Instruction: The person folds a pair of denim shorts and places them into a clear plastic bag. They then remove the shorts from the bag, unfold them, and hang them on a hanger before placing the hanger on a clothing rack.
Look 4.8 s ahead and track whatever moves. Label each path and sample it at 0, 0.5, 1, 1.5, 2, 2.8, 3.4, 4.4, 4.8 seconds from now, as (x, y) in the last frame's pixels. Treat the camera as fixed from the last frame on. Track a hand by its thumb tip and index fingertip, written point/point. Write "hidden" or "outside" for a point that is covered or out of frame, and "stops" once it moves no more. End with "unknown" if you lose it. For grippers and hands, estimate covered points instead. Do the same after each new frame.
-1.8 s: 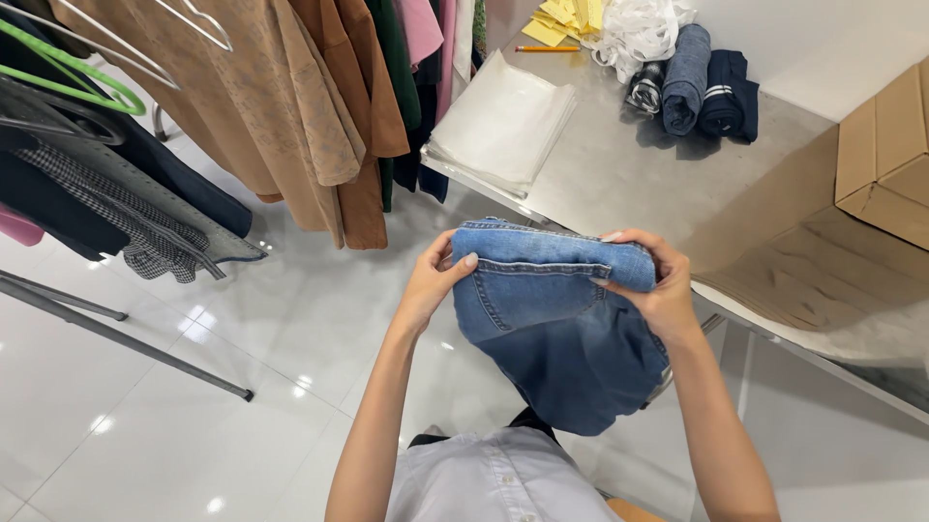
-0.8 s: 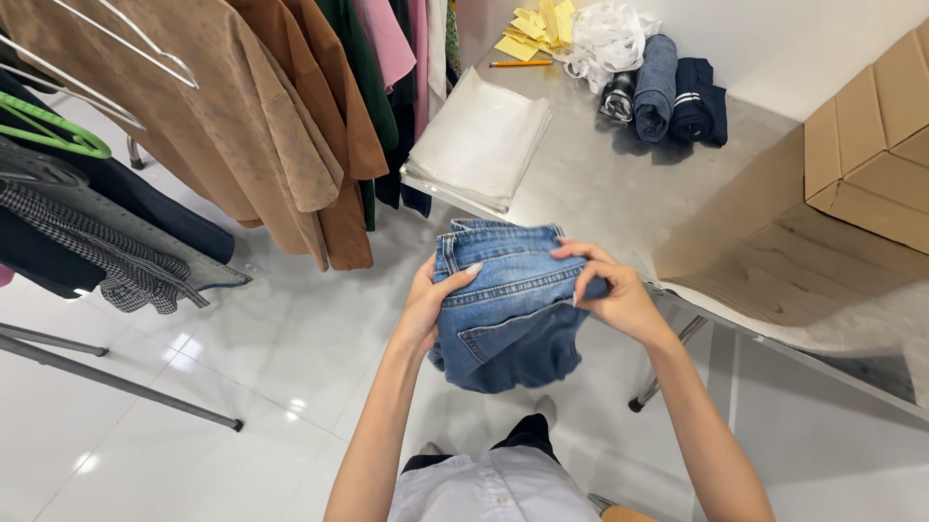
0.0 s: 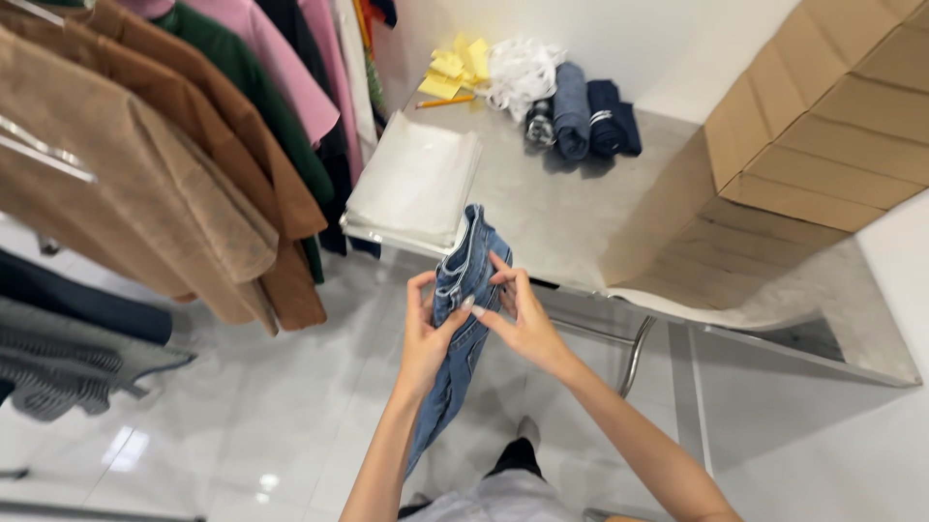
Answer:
blue denim shorts: (462, 319) (528, 297) (598, 330) (613, 326) (603, 324) (522, 351) (419, 373) (150, 367) (125, 337)
white wire hanger: (44, 148) (44, 148) (44, 148) (44, 148) (44, 148) (44, 148) (44, 148) (44, 148) outside
left hand: (466, 306)/(441, 279) (557, 247)/(534, 213) (659, 277)/(662, 213) (657, 249)/(660, 234) (636, 245)/(618, 247) (379, 287)/(371, 280) (263, 362)/(261, 356) (32, 329)/(19, 316) outside
right hand: (474, 312)/(492, 285) (528, 271)/(571, 210) (643, 238)/(681, 209) (680, 243)/(670, 231) (710, 239)/(699, 239) (682, 305)/(697, 284) (563, 278)/(552, 267) (176, 227)/(167, 144) (140, 172)/(112, 188)

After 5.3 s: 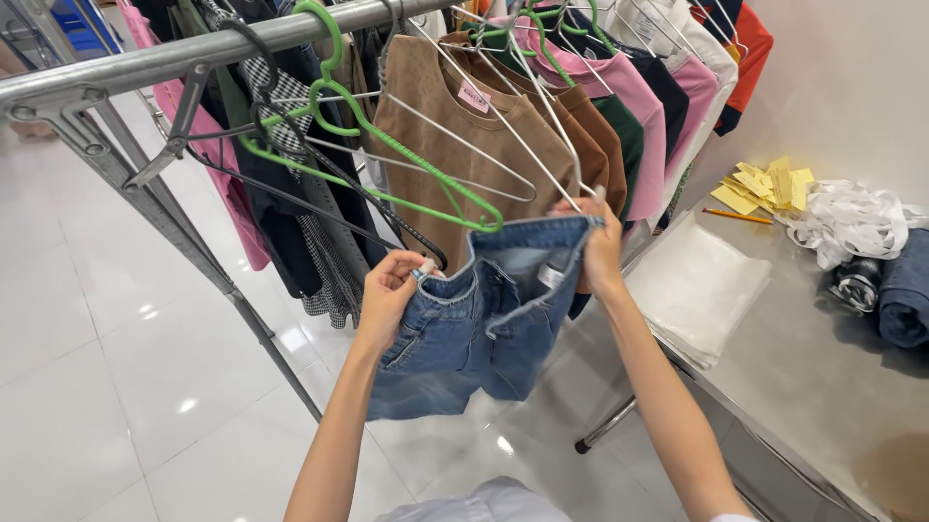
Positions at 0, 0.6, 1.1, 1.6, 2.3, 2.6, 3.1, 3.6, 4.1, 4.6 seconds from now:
blue denim shorts: (472, 319) (582, 418) outside outside (654, 504) (655, 509) outside (634, 507) (627, 490) outside
white wire hanger: (523, 109) (579, 286) (612, 422) (635, 424) (608, 395) (605, 396) (612, 403) (628, 397) (649, 426) (689, 457)
left hand: (432, 266)/(432, 261) (518, 299)/(455, 255) (590, 332)/(574, 316) (619, 343)/(591, 346) (579, 342)/(554, 351) (568, 345)/(546, 358) (571, 341)/(539, 341) (553, 334)/(526, 337) (563, 353)/(572, 368) (643, 384)/(623, 381)
right hand: (590, 193)/(559, 208) (769, 417)/(753, 461) outside outside outside outside outside outside outside (743, 488)/(736, 513)

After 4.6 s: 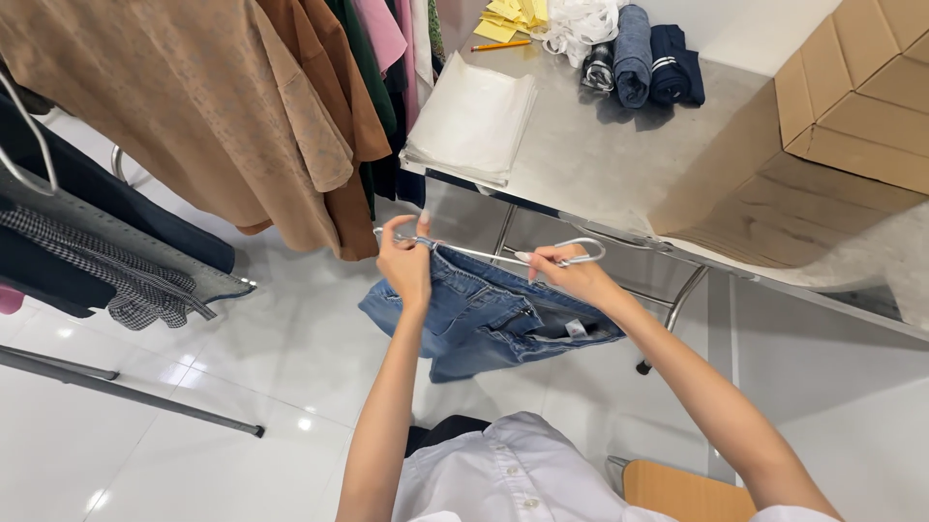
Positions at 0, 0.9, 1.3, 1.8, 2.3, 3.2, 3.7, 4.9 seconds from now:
blue denim shorts: (486, 315) (507, 322) (496, 315) (472, 314) (463, 325) (468, 314) (475, 318) (485, 340)
white wire hanger: (515, 264) (546, 263) (533, 242) (506, 249) (503, 255) (501, 243) (510, 249) (528, 275)
left hand: (428, 215)/(415, 222) (412, 212)/(405, 220) (376, 209)/(384, 229) (349, 215)/(361, 238) (340, 203)/(350, 227) (337, 207)/(339, 229) (348, 211)/(350, 232) (368, 227)/(369, 244)
right hand: (528, 257)/(532, 278) (567, 254)/(561, 269) (592, 257)/(585, 265) (617, 303)/(606, 295) (604, 306)/(595, 333) (626, 293)/(610, 310) (628, 300)/(613, 319) (609, 320)/(591, 352)

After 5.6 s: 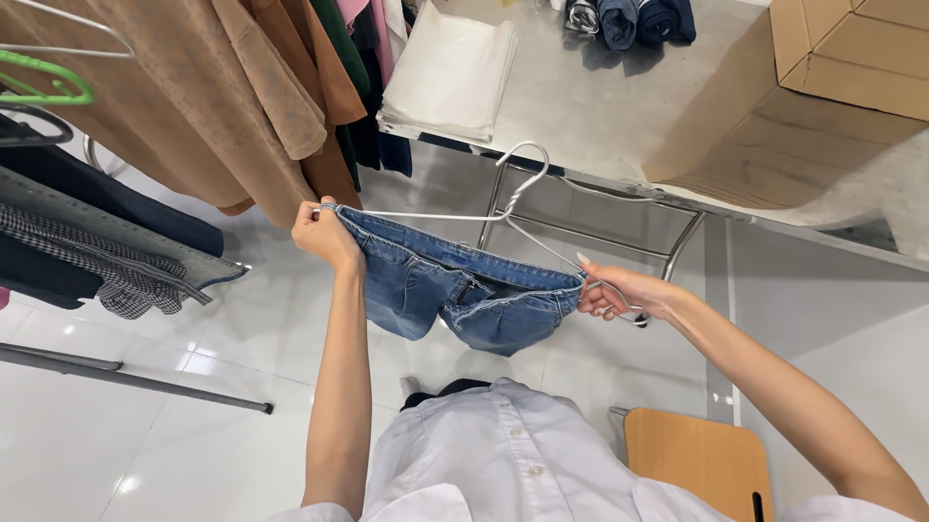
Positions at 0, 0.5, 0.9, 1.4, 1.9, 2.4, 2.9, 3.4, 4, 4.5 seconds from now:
blue denim shorts: (453, 290) (464, 304) (474, 298) (476, 291) (469, 311) (480, 294) (409, 244) (252, 193) (49, 52) outside
white wire hanger: (498, 231) (533, 260) (536, 239) (550, 235) (536, 231) (508, 215) (403, 159) (189, 67) outside outside
left hand: (328, 206)/(332, 212) (398, 193)/(399, 211) (389, 199)/(382, 206) (425, 244)/(431, 239) (450, 272)/(476, 247) (395, 224)/(403, 208) (350, 170)/(350, 175) (204, 35)/(183, 19) outside outside
right hand: (581, 259)/(575, 296) (545, 226)/(539, 249) (542, 226)/(551, 244) (558, 213)/(572, 232) (538, 204)/(553, 223) (504, 205)/(517, 221) (461, 179)/(459, 190) (292, 110)/(292, 121) outside outside

